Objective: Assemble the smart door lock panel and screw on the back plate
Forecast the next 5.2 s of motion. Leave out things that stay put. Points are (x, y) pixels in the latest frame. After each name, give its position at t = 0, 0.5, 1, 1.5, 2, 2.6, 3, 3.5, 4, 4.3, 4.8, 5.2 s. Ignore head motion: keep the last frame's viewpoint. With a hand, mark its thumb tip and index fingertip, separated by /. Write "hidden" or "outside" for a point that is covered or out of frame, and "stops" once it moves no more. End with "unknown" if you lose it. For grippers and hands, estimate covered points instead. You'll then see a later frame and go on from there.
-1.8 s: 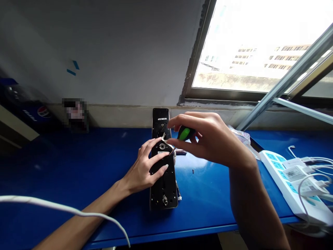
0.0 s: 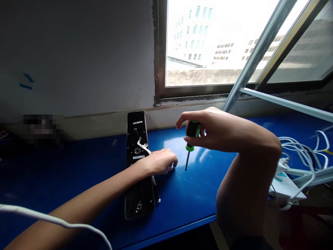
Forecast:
green and black screwdriver: (190, 140) (191, 140) (190, 140) (187, 141) (143, 135) (114, 132) (114, 133) (118, 131) (119, 133) (119, 134) (118, 134) (115, 138)
black smart door lock panel: (138, 162) (138, 162) (138, 162) (138, 162) (138, 162) (140, 165) (140, 165) (139, 165) (139, 165) (139, 165) (139, 166) (138, 172)
left hand: (170, 169)/(175, 169) (170, 169)/(174, 171) (169, 169)/(169, 172) (170, 168)/(170, 172) (130, 163)/(135, 154) (130, 168)/(132, 151) (130, 165)/(132, 150) (131, 163)/(132, 149) (131, 163)/(133, 149) (131, 163)/(133, 149) (131, 164)/(132, 148) (130, 171)/(129, 146)
right hand: (189, 140)/(178, 132) (189, 140)/(179, 132) (188, 140)/(178, 132) (185, 141)/(175, 133) (140, 139)/(131, 122) (111, 132)/(107, 119) (111, 135)/(104, 125) (114, 133)/(106, 125) (113, 131)/(106, 126) (112, 133)/(107, 127) (119, 136)/(103, 122) (112, 142)/(101, 135)

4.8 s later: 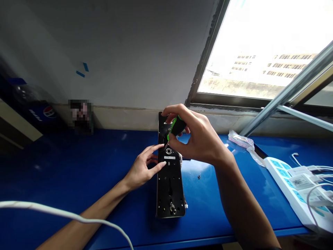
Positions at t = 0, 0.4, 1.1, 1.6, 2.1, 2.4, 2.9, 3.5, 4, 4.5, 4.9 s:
green and black screwdriver: (174, 132) (178, 135) (178, 139) (179, 141) (174, 140) (175, 138) (184, 135) (213, 139) (237, 150) (240, 150) (233, 149)
black smart door lock panel: (170, 165) (169, 171) (168, 173) (169, 175) stops
left hand: (165, 162)/(164, 146) (164, 169)/(162, 144) (165, 166)/(162, 144) (164, 168)/(162, 144) (165, 168)/(162, 144) (165, 168)/(162, 144) (161, 163)/(162, 153) (180, 169)/(187, 165) (193, 167)/(194, 174) (192, 165)/(195, 170) (193, 162)/(191, 168)
right hand: (172, 134)/(164, 118) (172, 139)/(166, 130) (176, 140)/(165, 128) (173, 144)/(164, 130) (175, 143)/(162, 127) (178, 140)/(164, 125) (187, 138)/(174, 119) (210, 141)/(198, 125) (234, 148)/(221, 135) (236, 148)/(227, 136) (231, 149)/(221, 137)

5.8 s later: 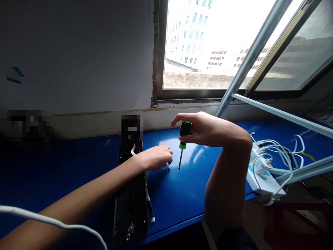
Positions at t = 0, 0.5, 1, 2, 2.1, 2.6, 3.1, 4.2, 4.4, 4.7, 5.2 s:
green and black screwdriver: (184, 140) (161, 127) (140, 127) (132, 134) (135, 134) (138, 133) (135, 134) (131, 137) stops
black smart door lock panel: (132, 178) (132, 178) (131, 177) (132, 178) (132, 178) (132, 178) (132, 178) (128, 184) stops
left hand: (164, 163)/(166, 168) (143, 158)/(145, 150) (140, 166)/(141, 152) (142, 168)/(139, 154) (142, 168)/(139, 153) (142, 168)/(141, 152) (141, 168)/(141, 153) (138, 174)/(138, 151) (137, 176)/(137, 152) (137, 176)/(138, 152) (137, 173)/(136, 150)
right hand: (183, 139)/(173, 130) (158, 130)/(149, 113) (137, 127)/(130, 115) (129, 136)/(119, 126) (126, 133)/(128, 126) (116, 125)/(138, 124) (130, 133)/(119, 121) (130, 141)/(113, 127) (127, 139)/(116, 130) (129, 138)/(117, 127) (128, 138)/(114, 125)

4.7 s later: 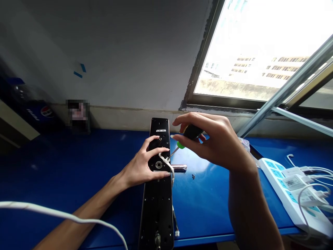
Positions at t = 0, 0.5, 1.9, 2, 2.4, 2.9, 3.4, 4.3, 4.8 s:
left hand: (168, 175)/(168, 151) (168, 172)/(167, 150) (167, 164)/(169, 156) (167, 164)/(169, 156) (167, 164)/(169, 157) (164, 170)/(167, 160) stops
right hand: (180, 139)/(173, 126) (180, 138)/(171, 124) (185, 139)/(171, 126) (185, 139)/(171, 126) (184, 139)/(170, 126) (181, 140)/(169, 122) (183, 138)/(171, 120) (185, 142)/(172, 126) (186, 141)/(174, 126)

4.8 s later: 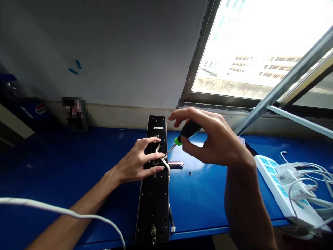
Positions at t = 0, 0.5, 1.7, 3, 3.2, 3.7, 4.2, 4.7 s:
green and black screwdriver: (184, 135) (184, 133) (185, 133) (184, 136) (184, 134) (193, 131) (187, 132) (186, 130)
right hand: (181, 137)/(169, 123) (179, 135)/(171, 120) (185, 133)/(172, 119) (179, 136)/(170, 120) (181, 135)/(169, 117) (189, 121)/(186, 124) (187, 119)/(183, 122) (184, 113)/(183, 119)

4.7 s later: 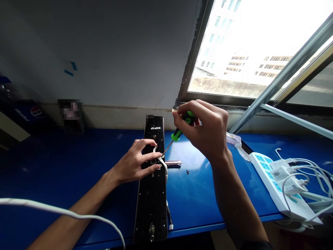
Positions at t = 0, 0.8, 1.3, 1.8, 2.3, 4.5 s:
green and black screwdriver: (181, 129) (178, 133) (178, 133) (181, 133) (182, 132) (230, 145)
black smart door lock panel: (152, 177) (152, 178) (152, 177) (153, 177) (153, 178) (168, 177)
right hand: (179, 113)/(178, 119) (174, 134)/(166, 121) (176, 136)/(165, 119) (176, 132)/(169, 121) (178, 133)/(170, 118) (225, 144)/(217, 132)

